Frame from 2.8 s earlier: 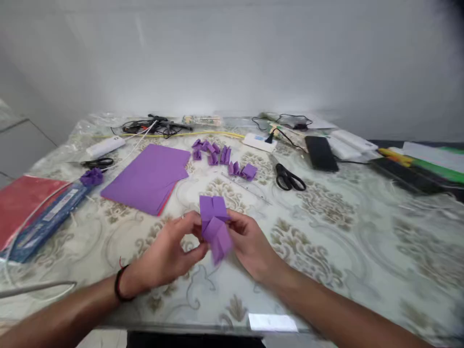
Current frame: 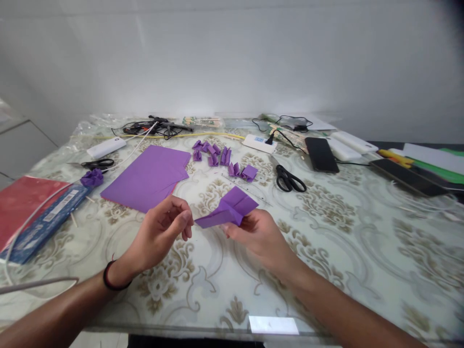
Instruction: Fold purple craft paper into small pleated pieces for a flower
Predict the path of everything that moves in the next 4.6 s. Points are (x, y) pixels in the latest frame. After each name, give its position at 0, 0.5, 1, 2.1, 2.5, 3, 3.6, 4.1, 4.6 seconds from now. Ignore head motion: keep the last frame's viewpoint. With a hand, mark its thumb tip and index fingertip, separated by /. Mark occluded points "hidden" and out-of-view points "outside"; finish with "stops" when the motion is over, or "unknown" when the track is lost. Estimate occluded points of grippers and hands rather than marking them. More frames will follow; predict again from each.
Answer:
folded purple paper piece: (228, 211) (220, 217) (209, 224) (209, 223) (207, 229) (208, 227) (205, 224) (206, 225) (205, 230)
left hand: (189, 211)/(189, 219) (201, 233)/(210, 217) (203, 229)/(209, 225) (199, 232)/(208, 216) (201, 237)/(203, 231) (201, 231)/(202, 230) (197, 225)/(191, 229) (200, 230)/(195, 232) (201, 229)/(194, 198)
right hand: (219, 227)/(224, 227) (206, 230)/(205, 225) (208, 232)/(208, 221) (213, 235)/(214, 226) (212, 240)/(211, 227) (214, 230)/(217, 229) (215, 225)/(218, 229) (209, 231)/(207, 227) (210, 233)/(212, 226)

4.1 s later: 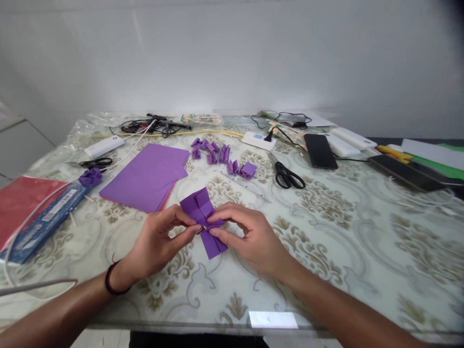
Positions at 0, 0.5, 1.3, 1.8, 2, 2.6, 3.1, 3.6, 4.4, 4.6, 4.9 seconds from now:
folded purple paper piece: (205, 222) (204, 228) (205, 226) (196, 217) (201, 220) (203, 217) (204, 219) (210, 216) (208, 223) (206, 223) (200, 213)
left hand: (199, 227)/(194, 230) (201, 227)/(193, 196) (204, 227)/(196, 201) (200, 222)/(185, 196) (203, 233)/(194, 202) (199, 229)/(188, 203) (204, 231)/(190, 205) (200, 228)/(189, 202) (209, 236)/(198, 198) (208, 234)/(199, 200) (205, 225)/(194, 198)
right hand: (209, 228)/(206, 224) (209, 230)/(211, 223) (209, 230)/(211, 235) (215, 241)/(212, 232) (210, 240)/(209, 234) (218, 237)/(217, 235) (211, 239)/(209, 237) (217, 237)/(216, 235) (214, 244)/(213, 244) (214, 243)/(216, 243) (219, 234)/(220, 233)

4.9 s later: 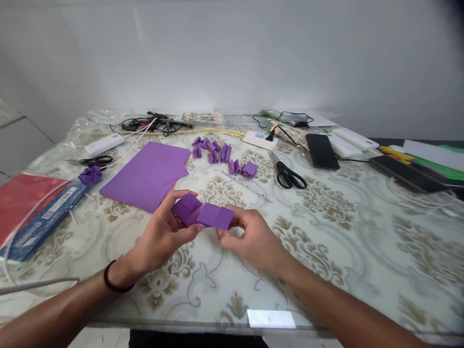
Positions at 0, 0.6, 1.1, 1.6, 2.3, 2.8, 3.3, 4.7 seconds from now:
folded purple paper piece: (202, 213) (208, 218) (202, 220) (196, 214) (195, 216) (195, 222) (205, 230) (190, 216)
left hand: (207, 225)/(195, 198) (198, 217)/(205, 200) (190, 206)/(189, 214) (194, 207)/(186, 203) (195, 210)/(187, 215) (200, 216)/(191, 216) (206, 229)/(202, 228) (187, 210)/(184, 218)
right hand: (220, 234)/(221, 233) (214, 220)/(216, 213) (216, 224)/(217, 205) (217, 232)/(200, 206) (217, 225)/(215, 229) (220, 229)/(227, 235) (220, 226)/(227, 231) (199, 237)/(197, 218)

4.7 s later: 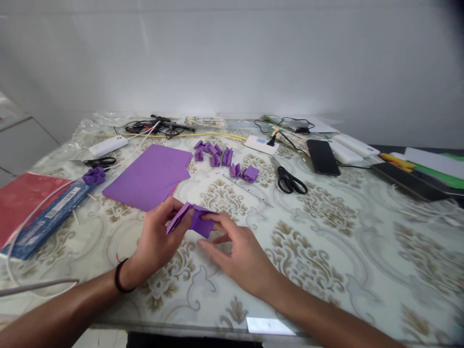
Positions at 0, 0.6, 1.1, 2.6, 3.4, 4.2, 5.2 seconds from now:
folded purple paper piece: (192, 218) (191, 217) (197, 219) (206, 234) (230, 247) (231, 238) (221, 239)
left hand: (189, 212)/(186, 220) (187, 212)/(183, 220) (194, 217)/(194, 204) (196, 228)/(206, 218) (201, 251)/(216, 229) (202, 239)/(208, 238) (204, 235)/(210, 227)
right hand: (200, 240)/(198, 220) (198, 242)/(195, 218) (210, 229)/(208, 224) (216, 226)/(213, 233) (223, 234)/(218, 229) (227, 236)/(219, 219) (219, 229)/(211, 219)

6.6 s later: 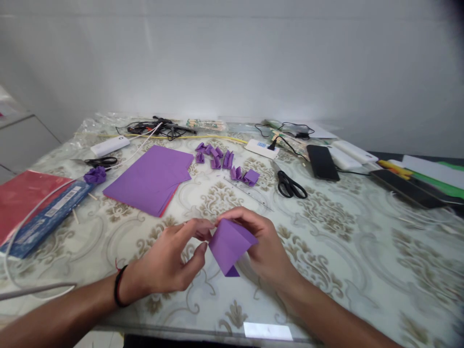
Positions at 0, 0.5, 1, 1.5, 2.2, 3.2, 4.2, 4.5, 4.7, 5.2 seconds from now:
folded purple paper piece: (230, 245) (219, 240) (213, 253) (208, 244) (209, 243) (235, 275) (243, 264) (242, 256) (240, 254) (230, 250)
left hand: (201, 243)/(217, 234) (219, 259)/(218, 223) (196, 236)/(210, 230) (198, 236)/(208, 225) (197, 231)/(207, 222) (196, 278)/(221, 264) (201, 277)/(227, 255) (205, 253)/(218, 238) (209, 241)/(215, 237) (211, 233)/(209, 247)
right hand: (223, 233)/(218, 224) (214, 228)/(220, 223) (210, 233)/(207, 228) (221, 237)/(214, 235) (219, 239)/(212, 222) (223, 254)/(224, 249) (215, 242)/(212, 245) (221, 252)/(218, 239) (217, 253)/(218, 240) (222, 252)/(216, 239)

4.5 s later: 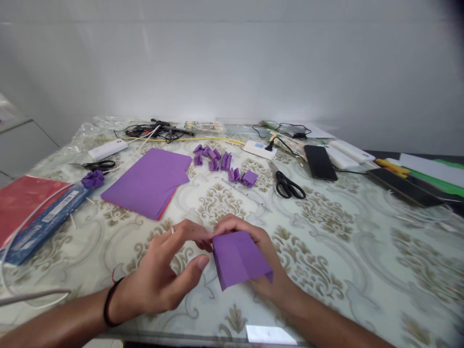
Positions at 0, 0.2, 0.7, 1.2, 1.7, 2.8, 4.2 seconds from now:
folded purple paper piece: (239, 259) (237, 257) (228, 252) (226, 248) (223, 247) (205, 227) (207, 240)
left hand: (202, 256)/(215, 241) (206, 244)/(212, 240) (209, 236)/(207, 250) (209, 237)/(206, 249) (213, 244)/(205, 254) (195, 217)/(190, 229) (202, 226)/(197, 241)
right hand: (218, 255)/(216, 242) (214, 256)/(216, 243) (220, 254)/(214, 241) (222, 245)/(215, 235) (215, 239)/(211, 225) (228, 211)/(215, 207) (212, 225)/(212, 229)

